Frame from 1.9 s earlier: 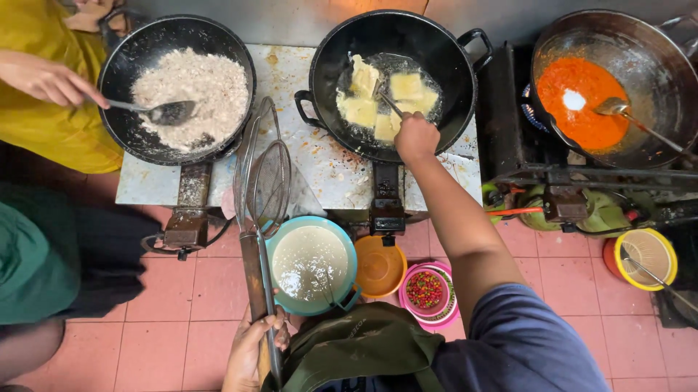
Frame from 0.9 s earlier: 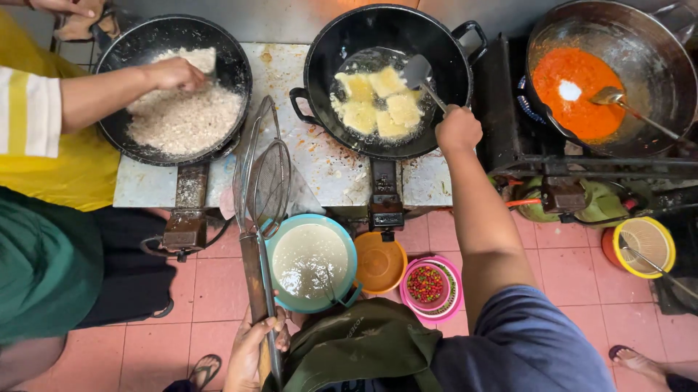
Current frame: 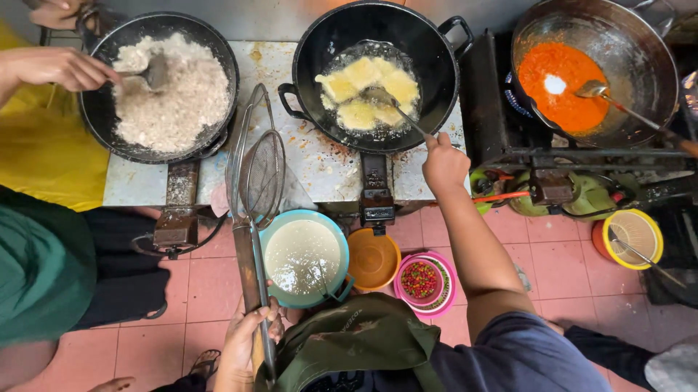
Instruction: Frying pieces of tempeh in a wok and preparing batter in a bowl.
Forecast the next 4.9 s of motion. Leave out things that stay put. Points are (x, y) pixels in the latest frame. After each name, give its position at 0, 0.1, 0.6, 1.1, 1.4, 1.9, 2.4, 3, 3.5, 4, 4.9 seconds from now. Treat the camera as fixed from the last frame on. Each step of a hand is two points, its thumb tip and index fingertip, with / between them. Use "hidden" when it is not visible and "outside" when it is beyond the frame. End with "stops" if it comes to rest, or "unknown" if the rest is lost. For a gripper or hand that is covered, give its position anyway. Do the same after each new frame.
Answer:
metal spatula: (404, 114) (406, 115) (431, 117) (411, 123) (410, 133) (389, 153) (389, 136) (393, 131) (395, 137) (330, 159) (311, 203)
pair of wire mesh strainers: (252, 201) (252, 203) (253, 204) (259, 196) (252, 191) (265, 178) (257, 177) (262, 173) (259, 174) (278, 167) (308, 176)
left hand: (266, 310)/(269, 282) (265, 310)/(269, 282) (266, 313)/(271, 283) (268, 312)/(274, 281) (256, 309)/(263, 277) (259, 294)/(267, 262) (249, 290)/(260, 259) (250, 285)/(263, 257) (250, 286)/(261, 257) (266, 252)/(279, 235) (305, 262)/(310, 256)
right hand: (438, 154)/(429, 138) (442, 154)/(433, 138) (450, 156)/(446, 144) (435, 166)/(432, 153) (435, 183)/(435, 168) (415, 194)/(411, 177) (409, 181)/(407, 163) (416, 178)/(413, 159) (418, 192)/(414, 171) (360, 224)/(353, 214) (312, 260)/(311, 250)

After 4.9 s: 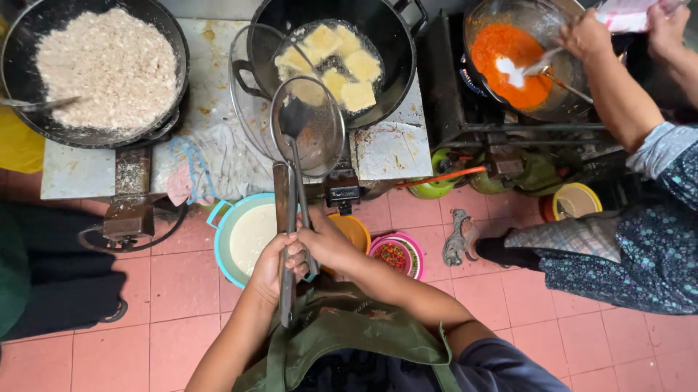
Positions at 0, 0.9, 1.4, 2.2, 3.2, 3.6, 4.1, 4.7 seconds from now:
metal spatula: (298, 174) (320, 166) (319, 171) (378, 255) outside outside outside outside
pair of wire mesh strainers: (294, 147) (322, 143) (322, 147) (402, 234) outside outside outside outside
left hand: (293, 234)/(297, 228) (317, 240)/(318, 239) (311, 249)/(310, 221) (323, 319)/(339, 303) outside outside outside outside
right hand: (300, 231)/(298, 222) (299, 215)/(307, 208) (296, 221)/(304, 205) (329, 292)/(347, 295) outside outside outside outside

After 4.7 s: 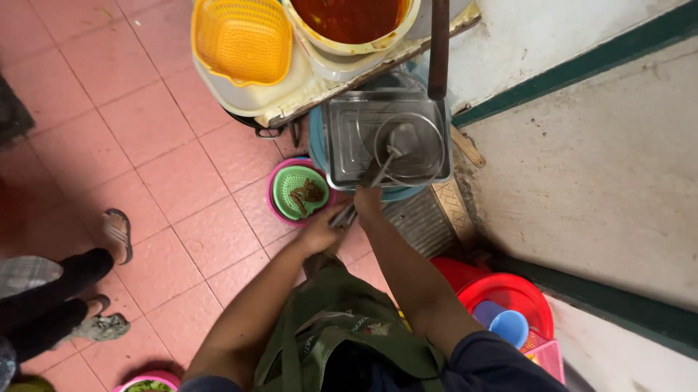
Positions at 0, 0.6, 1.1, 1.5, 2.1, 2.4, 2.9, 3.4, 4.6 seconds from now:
metal spatula: (382, 171) (367, 152) (382, 271) hidden hidden hidden hidden hidden hidden
pair of wire mesh strainers: (390, 155) (384, 136) (395, 263) hidden hidden hidden hidden hidden hidden
stack of raw tempeh slices: (328, 391) (328, 391) (328, 391) (328, 391) (328, 391) (328, 391) (328, 391) (328, 391) (461, 385)
left hand: (344, 232)/(346, 205) (307, 205)/(302, 185) (283, 317)/(262, 287) outside outside outside outside outside outside
right hand: (360, 188)/(368, 187) (354, 160)/(359, 156) (282, 296)/(277, 263) outside outside outside outside outside outside

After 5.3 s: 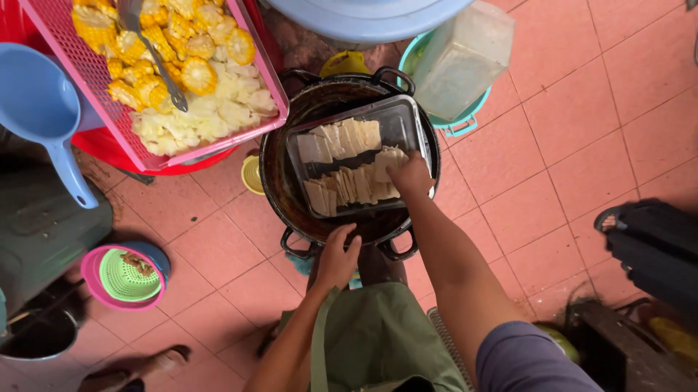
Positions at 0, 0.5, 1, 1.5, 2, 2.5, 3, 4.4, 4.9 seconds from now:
stack of raw tempeh slices: (389, 164) (367, 188) (375, 246) (419, 285) (460, 305) (463, 286) (417, 190) (451, 361) outside
left hand: (358, 237)/(353, 224) (328, 218)/(344, 213) (378, 266)/(433, 263) (470, 342)/(512, 365) outside outside (472, 304)/(494, 271) outside outside
right hand: (389, 168)/(410, 153) (373, 215)/(385, 195) (421, 371)/(446, 348) outside/(506, 376) outside outside (483, 332)/(538, 295) outside outside

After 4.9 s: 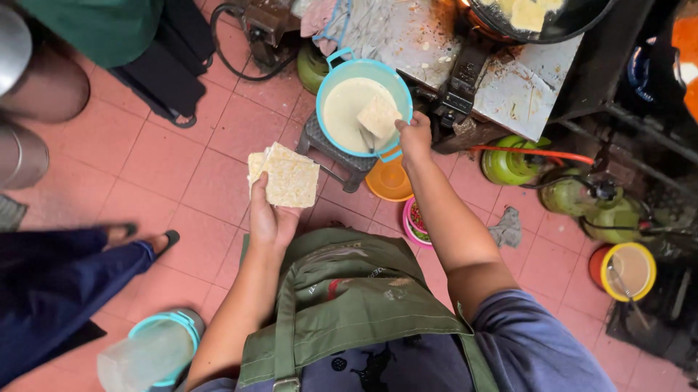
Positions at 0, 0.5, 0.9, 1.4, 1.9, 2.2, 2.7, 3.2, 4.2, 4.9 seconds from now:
stack of raw tempeh slices: (284, 176) (328, 119) (319, 109) (322, 106) (332, 108) (339, 111) (350, 120) (322, 115) (333, 124) (320, 128)
raw tempeh slice: (378, 115) (387, 101) hidden hidden hidden hidden hidden hidden hidden hidden
raw tempeh slice: hidden (344, 142) (378, 136) hidden hidden hidden hidden hidden hidden hidden
raw tempeh slice: hidden hidden hidden hidden hidden hidden (355, 127) (369, 132) hidden hidden
whitish raw tempeh slice: hidden hidden hidden hidden hidden hidden hidden (328, 123) (396, 127) (398, 120)
raw tempeh slice: hidden hidden hidden hidden hidden hidden hidden hidden (335, 123) (358, 140)
small metal tongs: (368, 139) (368, 139) (380, 146) (392, 153) (405, 145) (409, 142) (408, 135) hidden hidden hidden
left hand: (263, 175)/(280, 158) (329, 117)/(337, 111) (318, 110)/(323, 105) (321, 108)/(325, 106) (329, 104)/(337, 103) (329, 97)/(343, 100) (343, 107)/(355, 112) (316, 106)/(328, 110) (323, 106)/(341, 114) (323, 125)/(325, 124)
right hand: (396, 122)/(406, 112) (358, 147)/(364, 147) (389, 139)/(392, 143) (392, 169)/(395, 164) (409, 163)/(411, 161) (414, 158)/(418, 154) (363, 132)/(373, 124) (378, 131)/(383, 129) (406, 131)/(415, 126) (368, 142)/(374, 140)

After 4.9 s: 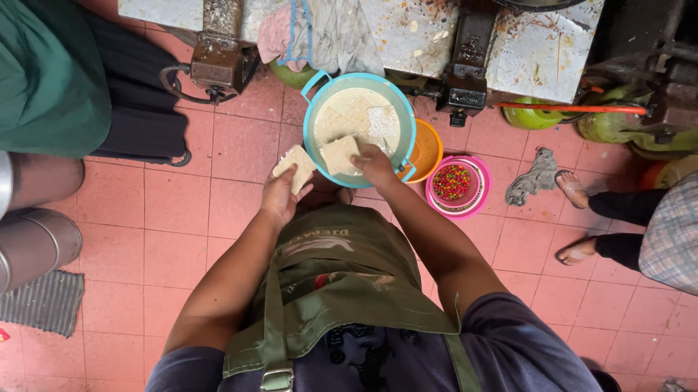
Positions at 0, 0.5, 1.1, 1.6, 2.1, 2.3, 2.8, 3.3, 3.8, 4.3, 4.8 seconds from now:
stack of raw tempeh slices: (293, 168) (327, 156) hidden hidden hidden hidden hidden hidden hidden hidden hidden
small metal tongs: hidden hidden (385, 148) (380, 151) (374, 154) (385, 150) (382, 142) (365, 159) (385, 156) (383, 149) (370, 148)
left hand: (294, 166)/(298, 160) (310, 172)/(304, 159) (278, 175)/(274, 165) (280, 173)/(277, 164) (278, 173)/(276, 165) (276, 174)/(273, 168) (274, 176)/(272, 170) (277, 185)/(275, 178) (274, 184)/(273, 178) (274, 183)/(272, 178) (278, 179)/(278, 173)
right hand: (353, 158)/(359, 150) (344, 159)/(346, 152) (393, 158)/(396, 146) (404, 156)/(407, 154) (400, 157)/(405, 155) (410, 155)/(414, 152) (409, 155)/(415, 147) (385, 169)/(388, 161) (411, 159)/(417, 151) (410, 155)/(410, 149) (392, 152)/(398, 149)

